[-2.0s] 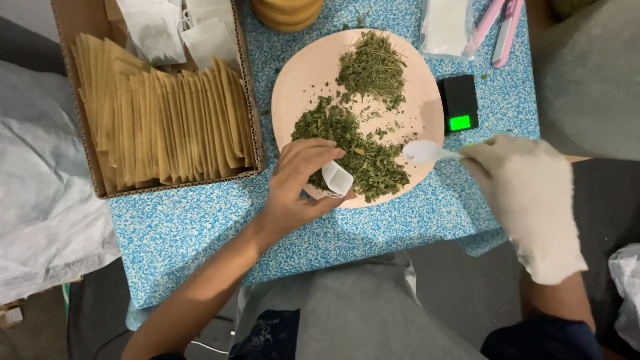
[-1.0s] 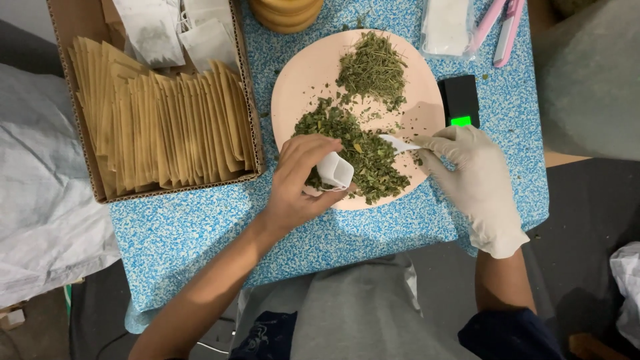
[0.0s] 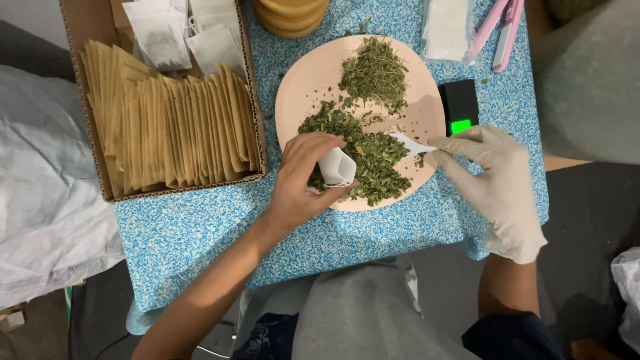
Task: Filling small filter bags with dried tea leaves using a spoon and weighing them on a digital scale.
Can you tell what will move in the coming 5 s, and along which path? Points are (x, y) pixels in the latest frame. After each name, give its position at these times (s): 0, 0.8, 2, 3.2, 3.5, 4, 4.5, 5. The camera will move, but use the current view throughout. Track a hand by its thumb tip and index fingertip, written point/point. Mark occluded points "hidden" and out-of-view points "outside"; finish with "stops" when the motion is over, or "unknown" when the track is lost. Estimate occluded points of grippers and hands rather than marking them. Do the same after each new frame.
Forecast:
white plastic spoon: (418, 148) (390, 154) (364, 161) hidden hidden (367, 178) (427, 141) (392, 150)
small white filter bag: (338, 168) (332, 167) (336, 175) (333, 187) (335, 187) (342, 180) (342, 175) (339, 167)
left hand: (356, 187)/(341, 144) (355, 183)/(338, 136) (359, 193)/(341, 146) (353, 204)/(346, 159) (355, 200)/(346, 157) (356, 195)/(347, 158) (353, 190)/(342, 154) (348, 178)/(339, 146)
right hand: (427, 159)/(431, 141) (414, 159)/(407, 143) (385, 162)/(372, 142) (380, 165)/(389, 182) (387, 159)/(395, 179) (436, 168)/(429, 187) (444, 144)/(449, 142) (408, 155)/(407, 151)

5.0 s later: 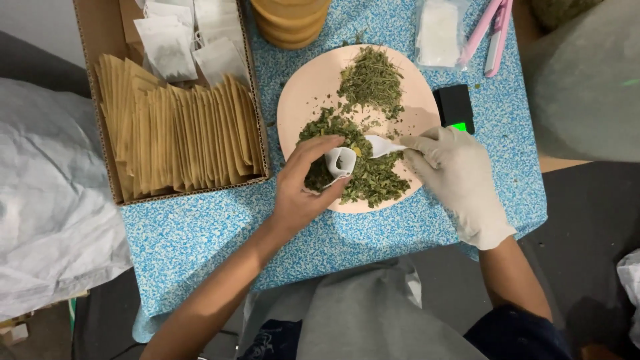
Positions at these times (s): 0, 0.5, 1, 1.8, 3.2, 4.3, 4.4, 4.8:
white plastic spoon: (391, 147) (398, 143) (398, 142) (385, 152) (438, 166) (426, 196) (418, 202) (399, 179)
left hand: (349, 173)/(339, 141) (348, 177)/(339, 143) (349, 176)/(338, 142) (347, 178)/(335, 139) (337, 175)/(325, 137) (350, 184)/(330, 140) stops
right hand: (407, 151)/(405, 148) (416, 149)/(416, 145) (416, 148)/(418, 146) (414, 159)/(406, 138) (470, 167)/(486, 168) (451, 201)/(440, 185) (441, 207)/(431, 195) (419, 185)/(414, 173)

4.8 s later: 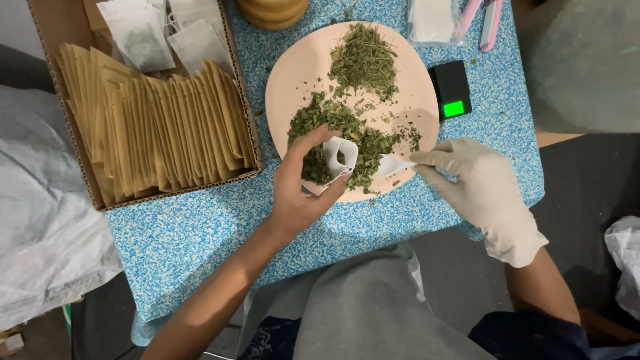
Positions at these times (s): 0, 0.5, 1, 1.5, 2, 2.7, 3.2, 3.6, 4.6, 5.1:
white plastic spoon: (398, 164) (411, 145) (398, 143) (385, 142) (432, 122) (393, 138) (400, 144) (382, 164) (406, 130) (397, 143)
small white filter bag: (340, 157) (340, 157) (336, 155) (333, 159) (313, 155) (331, 159) (326, 167) (334, 165) (330, 155) (435, 157)
left hand: (347, 173)/(326, 129) (348, 176)/(332, 132) (347, 173)/(328, 128) (346, 175)/(328, 130) (308, 151)/(319, 123) (346, 167)/(329, 115) (361, 182)/(319, 109) (360, 181)/(316, 102) (338, 158)/(340, 121) (423, 152)/(456, 118)
right hand: (419, 169)/(413, 157) (435, 152)/(431, 135) (428, 145)/(422, 130) (428, 138)/(402, 124) (451, 119)/(463, 118) (414, 145)/(414, 140) (423, 153)/(420, 138) (413, 171)/(403, 150) (427, 137)/(429, 129) (434, 171)/(408, 148)

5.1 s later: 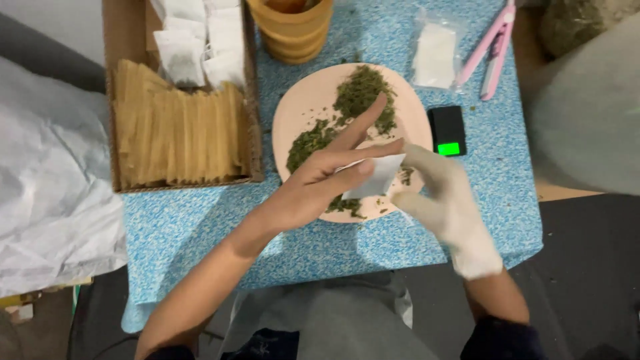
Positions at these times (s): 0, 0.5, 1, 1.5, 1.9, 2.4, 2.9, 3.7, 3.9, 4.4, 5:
white plastic spoon: (384, 171) (376, 182) stops
small white filter bag: (376, 174) (476, 84) (478, 94) (475, 99) (469, 84) (467, 107) (457, 114) stops
left hand: (371, 169)/(402, 143) (461, 101)/(461, 106) (481, 103)/(474, 97) (483, 91)/(485, 88) (468, 105)/(466, 81) (460, 91)/(458, 93) (452, 87)/(452, 95) (450, 77)/(458, 72) (438, 82)/(438, 79) (430, 83)/(422, 95) (426, 95)/(421, 97)
right hand: (395, 194)/(376, 171) (474, 77)/(478, 93) (488, 78)/(484, 90) (485, 75)/(475, 90) (477, 89)/(468, 71) (472, 103)/(465, 94) (468, 98)/(470, 89) (484, 75)/(486, 113) (492, 71)/(483, 108) (490, 73)/(487, 111) (480, 76)/(477, 104)

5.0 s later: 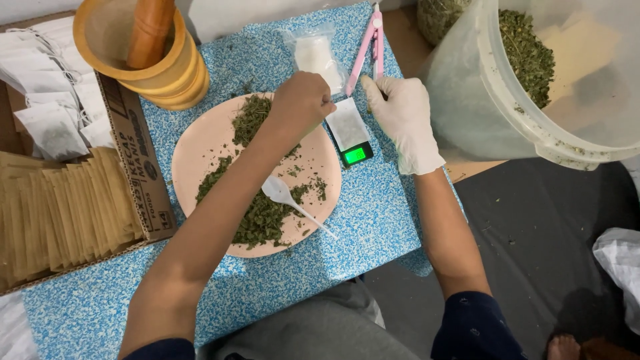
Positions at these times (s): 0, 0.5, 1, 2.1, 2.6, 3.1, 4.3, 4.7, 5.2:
small white filter bag: (347, 124) (313, 103) (60, 120) hidden (36, 104) (45, 109) hidden hidden (29, 102)
left hand: (327, 106)/(324, 109) (290, 75)/(291, 84) (5, 93)/outside (36, 124)/(43, 126) (21, 122)/(19, 107) (69, 122)/(62, 114) (5, 93)/outside outside outside/(5, 114)
right hand: (363, 81)/(370, 106) (319, 103)/(318, 92) (51, 96)/(50, 93) (31, 128)/outside (30, 85)/(38, 87) (32, 103)/(23, 118) (25, 86)/outside (29, 68)/outside (25, 94)/(6, 78)

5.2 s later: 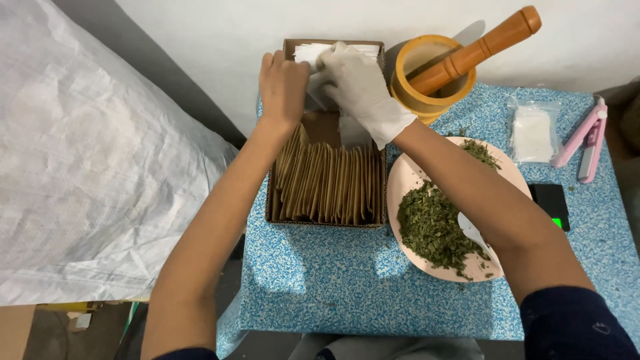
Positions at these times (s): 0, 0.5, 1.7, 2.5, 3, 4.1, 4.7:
small white filter bag: (319, 90) (324, 86) hidden (318, 106) stops
left hand: (280, 85)/(297, 92) (281, 76)/(297, 71) (290, 79)/(305, 62) (328, 96)/(322, 37) (534, 169)/(571, 165) (533, 104)/(541, 106) (522, 118)/(530, 123)
right hand: (326, 84)/(326, 71) (343, 66)/(341, 60) (328, 91)/(310, 80) (485, 131)/(474, 121) (577, 152)/(585, 150) (550, 166)/(557, 145) (550, 164)/(549, 149)

